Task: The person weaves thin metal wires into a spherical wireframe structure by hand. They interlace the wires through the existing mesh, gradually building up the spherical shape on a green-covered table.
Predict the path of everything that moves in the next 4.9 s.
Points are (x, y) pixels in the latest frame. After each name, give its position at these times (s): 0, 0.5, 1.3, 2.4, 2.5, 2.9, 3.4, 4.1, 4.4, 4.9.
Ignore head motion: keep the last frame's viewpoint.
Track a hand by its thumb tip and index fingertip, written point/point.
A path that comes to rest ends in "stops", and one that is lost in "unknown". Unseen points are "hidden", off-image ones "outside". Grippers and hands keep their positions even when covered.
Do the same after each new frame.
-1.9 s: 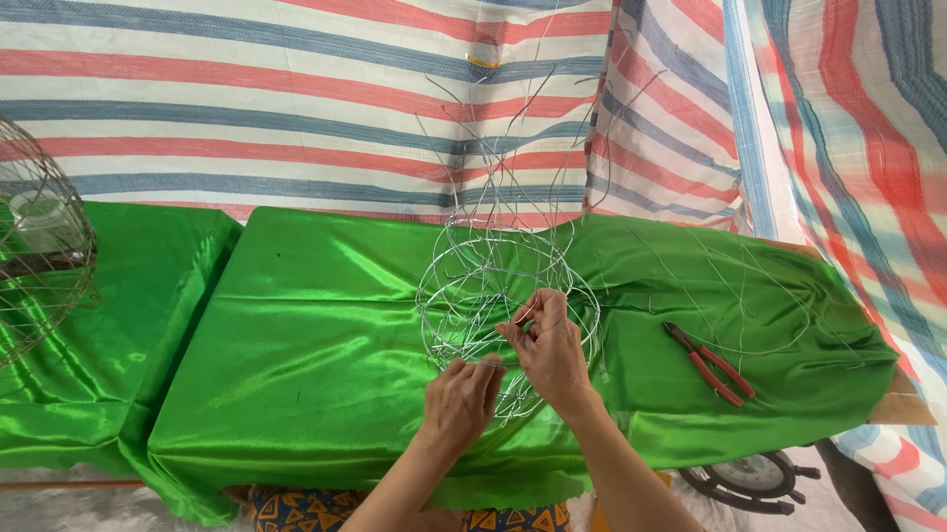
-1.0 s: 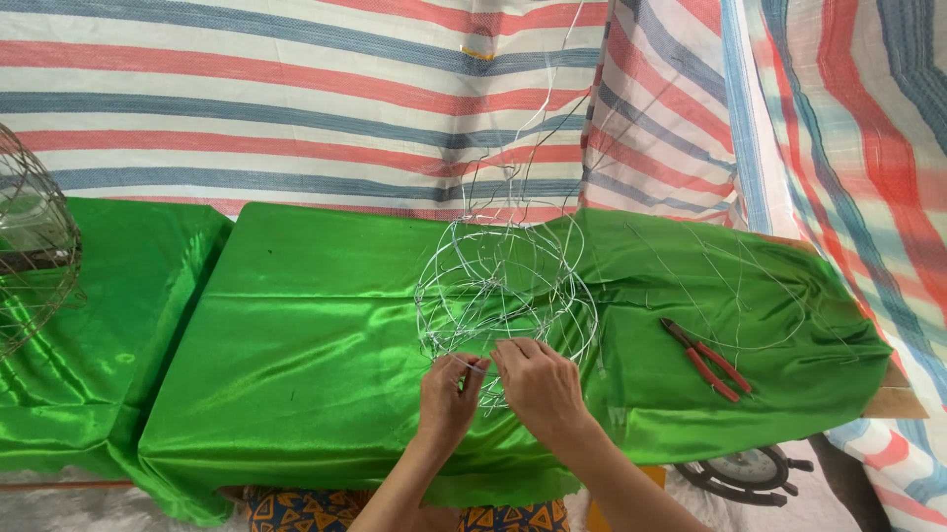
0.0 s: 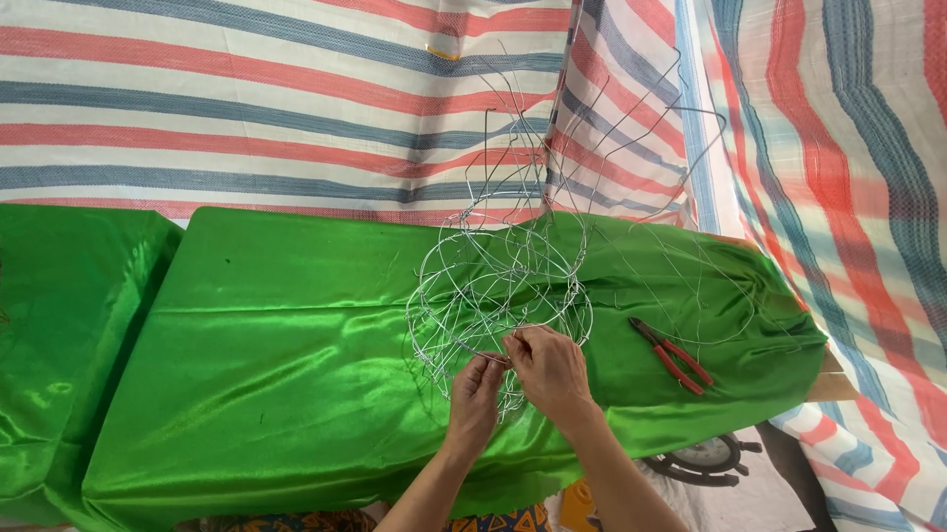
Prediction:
left hand: (501, 364)/(515, 367) (501, 373)/(502, 367) (485, 373)/(483, 373) (468, 377)/(466, 362) (466, 378)/(465, 366) (446, 392)/(444, 374) (459, 348)/(473, 291) (493, 316)/(484, 321) (487, 327)/(481, 305) (483, 327)/(478, 344)
right hand: (507, 341)/(515, 357) (503, 368)/(510, 367) (504, 350)/(513, 343) (516, 359)/(496, 337) (546, 336)/(538, 319) (562, 346)/(558, 325) (547, 244)/(537, 235) (545, 256)/(529, 247) (532, 264)/(513, 255) (528, 260)/(529, 259)

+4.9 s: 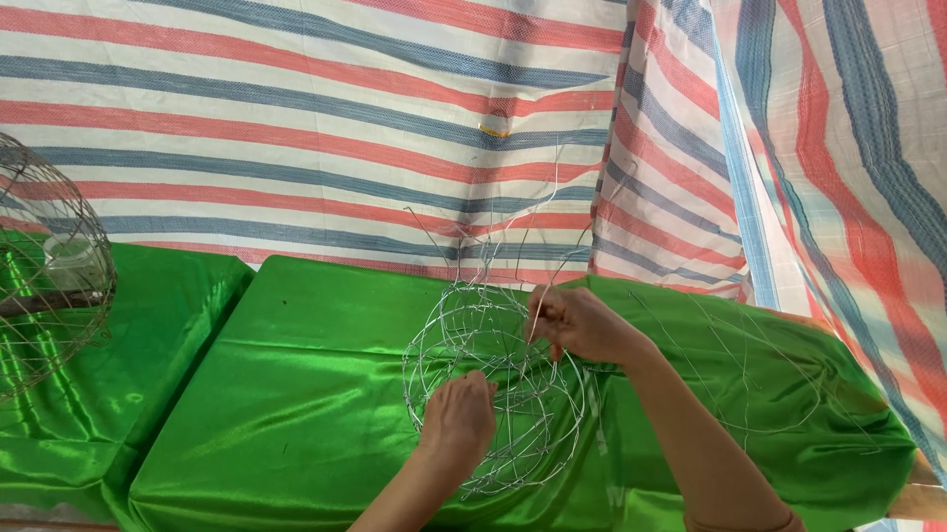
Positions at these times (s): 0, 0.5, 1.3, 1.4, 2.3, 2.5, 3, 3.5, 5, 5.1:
silver wire sphere frame: (494, 381) (494, 381) (501, 379) (502, 378) (506, 368) (510, 371) (503, 377) (487, 354) (504, 356) (494, 358)
left hand: (490, 389)/(485, 406) (492, 393)/(486, 400) (507, 409)/(495, 381) (509, 421)/(508, 385) (431, 437)/(444, 425) (474, 440)/(473, 409) (452, 403)/(461, 423) (438, 353)/(447, 381) (485, 370)/(500, 337) (495, 355)/(504, 329)
right hand: (531, 327)/(532, 326) (515, 332)/(522, 338) (517, 312)/(520, 329) (516, 319)/(531, 337) (539, 314)/(535, 312) (538, 312)/(534, 311) (614, 294)/(611, 275) (494, 403)/(487, 395) (529, 394)/(527, 374) (517, 398)/(513, 378)

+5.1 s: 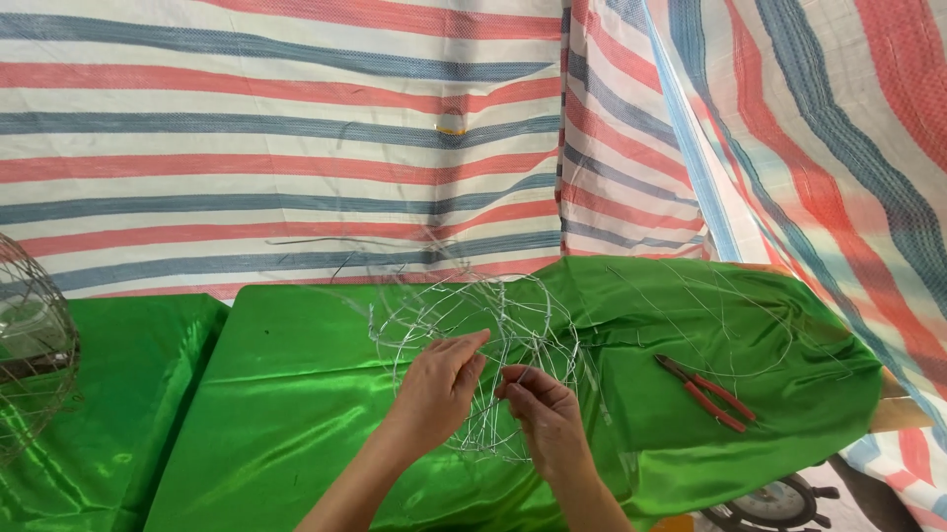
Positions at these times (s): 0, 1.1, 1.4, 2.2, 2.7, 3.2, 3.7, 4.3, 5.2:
silver wire sphere frame: (482, 361) (472, 356) (467, 356) (472, 361) (480, 359) (494, 362) (509, 354) (506, 368) (498, 370)
left hand: (483, 358)/(487, 331) (489, 351)/(482, 347) (484, 350)/(467, 353) (499, 377)/(500, 364) (503, 378)/(510, 360) (516, 376)/(523, 356) (512, 373)/(517, 363) (538, 392)/(511, 395) (501, 331)/(512, 318)
right hand: (510, 394)/(503, 376) (502, 388)/(498, 383) (504, 390)/(501, 384) (510, 401)/(501, 401) (517, 401)/(504, 402) (519, 334)/(517, 330) (531, 334)/(524, 313) (545, 342)/(537, 333) (543, 355)/(536, 342)

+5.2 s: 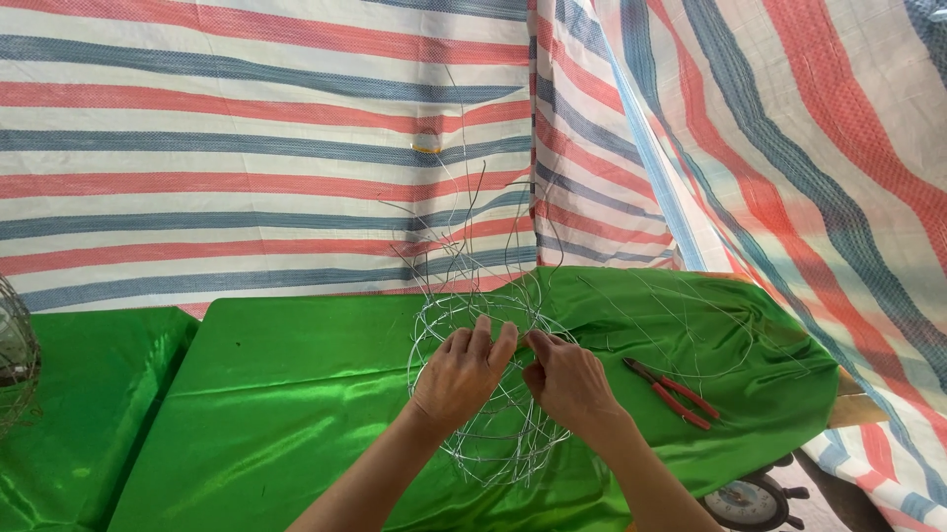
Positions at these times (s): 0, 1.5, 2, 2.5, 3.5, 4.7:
left hand: (495, 342)/(505, 328) (493, 349)/(509, 327) (480, 337)/(508, 302) (487, 333)/(489, 300) (490, 337)/(474, 304) (513, 348)/(495, 328)
right hand: (536, 365)/(528, 353) (536, 346)/(523, 353) (569, 382)/(554, 374) (590, 361)/(571, 361) (591, 382)/(569, 387) (586, 384)/(572, 388)

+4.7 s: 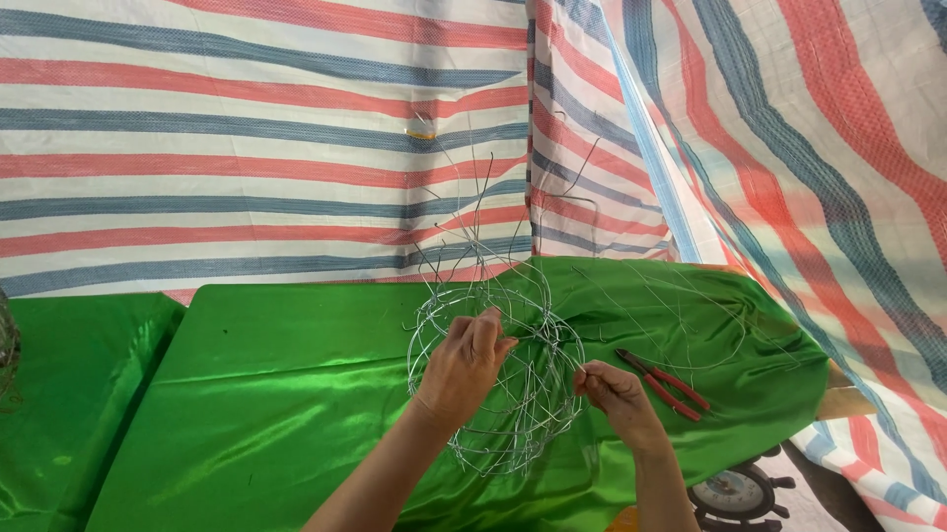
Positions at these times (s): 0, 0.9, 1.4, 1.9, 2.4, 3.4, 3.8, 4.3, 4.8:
silver wire sphere frame: (496, 371) (492, 376) (491, 365) (504, 367) (504, 368) (512, 382) (509, 373) (517, 385) (514, 381)
left hand: (514, 344)/(496, 324) (506, 344)/(492, 316) (502, 330)/(490, 302) (485, 417)/(469, 401) (464, 404)/(474, 384) (513, 416)/(506, 417) (504, 402)/(505, 412) (528, 424)/(528, 421) (531, 446)/(552, 445)
right hand: (588, 380)/(573, 384) (581, 391)/(564, 377) (628, 402)/(614, 405) (600, 355)/(585, 350) (606, 376)/(598, 364) (628, 395)/(610, 383) (626, 390)/(611, 385) (645, 373)/(628, 364) (668, 378)/(645, 376)

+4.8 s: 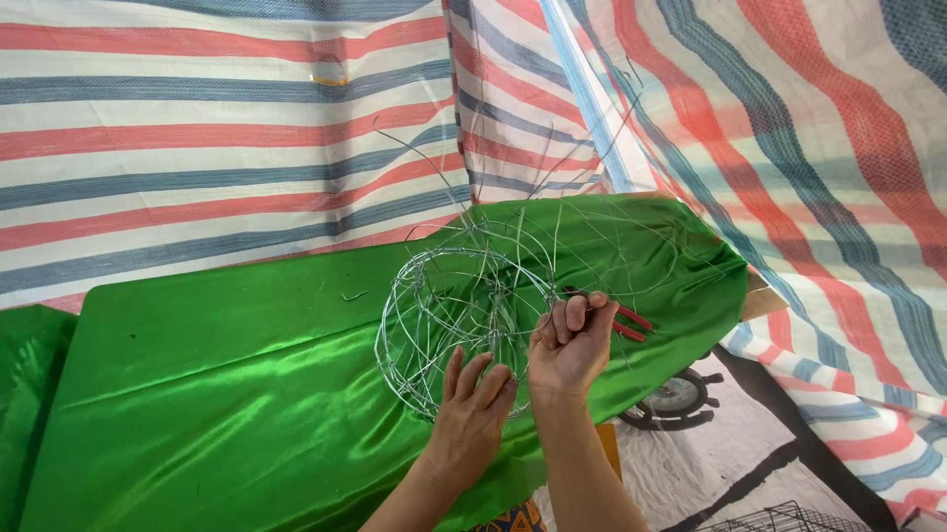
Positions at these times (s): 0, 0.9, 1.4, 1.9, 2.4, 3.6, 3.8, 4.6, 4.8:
silver wire sphere frame: (466, 331) (470, 335) (468, 334) (477, 329) (485, 328) (473, 325) (474, 331) (508, 338) (508, 335)
left hand: (491, 391)/(511, 386) (490, 368)/(482, 356) (468, 349)/(466, 351) (473, 349)/(473, 351) (480, 351)/(479, 353) (489, 362)/(481, 343) (484, 353)/(479, 359) (505, 372)/(502, 373) (504, 375)/(504, 374)
right hand: (614, 302)/(593, 304) (585, 324)/(560, 316) (571, 344)/(546, 338) (560, 342)/(524, 349) (567, 343)/(544, 363) (563, 401)/(555, 404) (551, 416)/(531, 403) (577, 376)/(571, 367) (575, 341)/(580, 363)

